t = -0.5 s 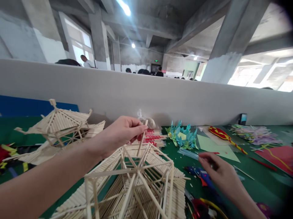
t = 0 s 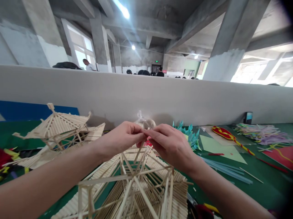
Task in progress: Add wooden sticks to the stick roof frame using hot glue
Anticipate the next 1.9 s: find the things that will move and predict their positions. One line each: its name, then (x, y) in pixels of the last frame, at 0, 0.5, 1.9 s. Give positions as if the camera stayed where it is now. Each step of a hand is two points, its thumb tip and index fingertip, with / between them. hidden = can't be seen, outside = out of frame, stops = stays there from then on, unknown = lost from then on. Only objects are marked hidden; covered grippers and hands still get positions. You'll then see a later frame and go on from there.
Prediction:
thin wooden stick: (140, 150) (140, 156) (138, 162)
left hand: (152, 135)/(145, 146) (149, 145)/(142, 152) (118, 163)/(129, 165)
right hand: (153, 140)/(144, 132) (150, 136)/(147, 135) (148, 148)/(146, 152)

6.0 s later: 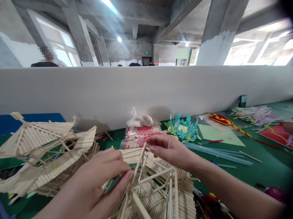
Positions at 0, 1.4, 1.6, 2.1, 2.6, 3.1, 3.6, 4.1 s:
thin wooden stick: (139, 162) (142, 157) (142, 156) (142, 156) (142, 157) (142, 157) (142, 154) (142, 153)
left hand: (131, 168)/(129, 183) (137, 165)/(131, 172) (136, 167)/(130, 173) (138, 165)/(131, 175) (138, 167)/(131, 176) (139, 165)/(131, 175) (140, 164)/(132, 175) (140, 163)/(133, 175)
right hand: (148, 149)/(143, 147) (150, 155)/(145, 154) (150, 154)/(145, 155) (150, 154)/(141, 150) (151, 153)/(142, 151) (150, 153)/(140, 149) (151, 152)/(142, 151) (151, 149)/(144, 146)

